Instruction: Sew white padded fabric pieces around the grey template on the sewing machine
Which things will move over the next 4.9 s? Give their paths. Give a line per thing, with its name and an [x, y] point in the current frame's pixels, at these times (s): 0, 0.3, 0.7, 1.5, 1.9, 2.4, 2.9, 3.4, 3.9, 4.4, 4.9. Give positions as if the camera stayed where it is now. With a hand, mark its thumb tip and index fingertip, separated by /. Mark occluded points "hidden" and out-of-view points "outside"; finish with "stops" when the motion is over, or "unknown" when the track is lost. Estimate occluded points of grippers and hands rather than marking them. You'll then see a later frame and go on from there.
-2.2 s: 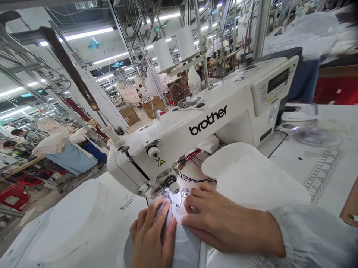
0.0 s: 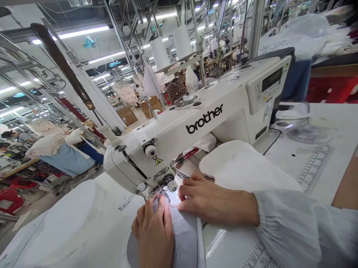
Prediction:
grey template on white padded fabric: [164, 238] [162, 236] [161, 235] [159, 230] [158, 234] [155, 231] [154, 231] [152, 228] [153, 226] stops
right hand: [183, 209]/[188, 213] [182, 207]/[187, 210] [182, 207]/[187, 210] [182, 205]/[184, 209] [180, 206]/[185, 210] [182, 214]/[185, 214] [184, 217]/[188, 214] [182, 219]/[186, 215] [177, 227]/[183, 216] [181, 229]/[184, 215] [184, 232]/[187, 220]

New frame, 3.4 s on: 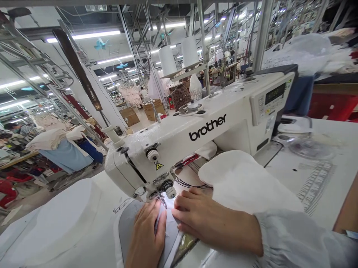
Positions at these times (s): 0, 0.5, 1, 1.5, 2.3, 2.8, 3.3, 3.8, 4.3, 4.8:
grey template on white padded fabric: [147, 234] [148, 232] [148, 230] [147, 230] [146, 224] [143, 219] [143, 218] [142, 214] stops
left hand: [163, 213]/[161, 202] [162, 214]/[160, 203] [162, 211]/[160, 203] [159, 211]/[158, 204] [160, 208]/[160, 209] [158, 207]/[157, 208] [160, 209]/[159, 213] [159, 206]/[159, 208] [163, 212]/[161, 205] [161, 212]/[161, 206]
right hand: [178, 227]/[183, 223] [172, 236]/[179, 224] [176, 239]/[180, 223] [180, 242]/[183, 229] [178, 242]/[180, 226] [171, 238]/[175, 226] [173, 235]/[177, 232] [171, 235]/[175, 227] [173, 233]/[177, 229] [174, 232]/[176, 227]

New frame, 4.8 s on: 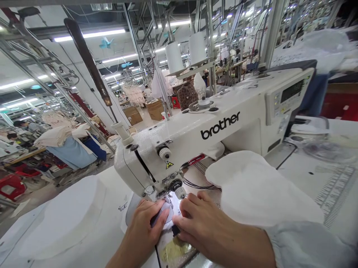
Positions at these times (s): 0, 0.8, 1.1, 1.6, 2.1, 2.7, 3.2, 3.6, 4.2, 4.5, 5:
grey template on white padded fabric: [147, 210] [144, 207] [144, 208] [144, 209] [145, 209] [144, 223] [139, 220] [139, 227] [136, 232] [139, 244] [142, 248]
left hand: [167, 211]/[166, 205] [165, 212]/[169, 211] [164, 210]/[169, 210] [163, 211]/[169, 210] [160, 221]/[167, 206] [163, 224]/[169, 208] [157, 221]/[169, 209] [160, 223]/[169, 208] [161, 222]/[169, 207] stops
right hand: [181, 232]/[183, 228] [181, 228]/[181, 224] [182, 227]/[180, 223] [182, 225]/[183, 224] [182, 226]/[185, 224] [180, 227]/[183, 223] [182, 226]/[184, 223] [182, 226]/[184, 224] [182, 224]/[184, 225] [180, 224]/[185, 228] [181, 220]/[187, 226]

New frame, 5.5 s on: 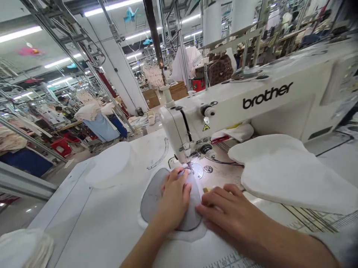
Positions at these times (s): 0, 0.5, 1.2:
left hand: [186, 182]/[188, 171] [184, 187]/[190, 177] [188, 189]/[193, 177]
right hand: [207, 208]/[197, 207] [205, 228]/[201, 219] [206, 227]/[203, 217]

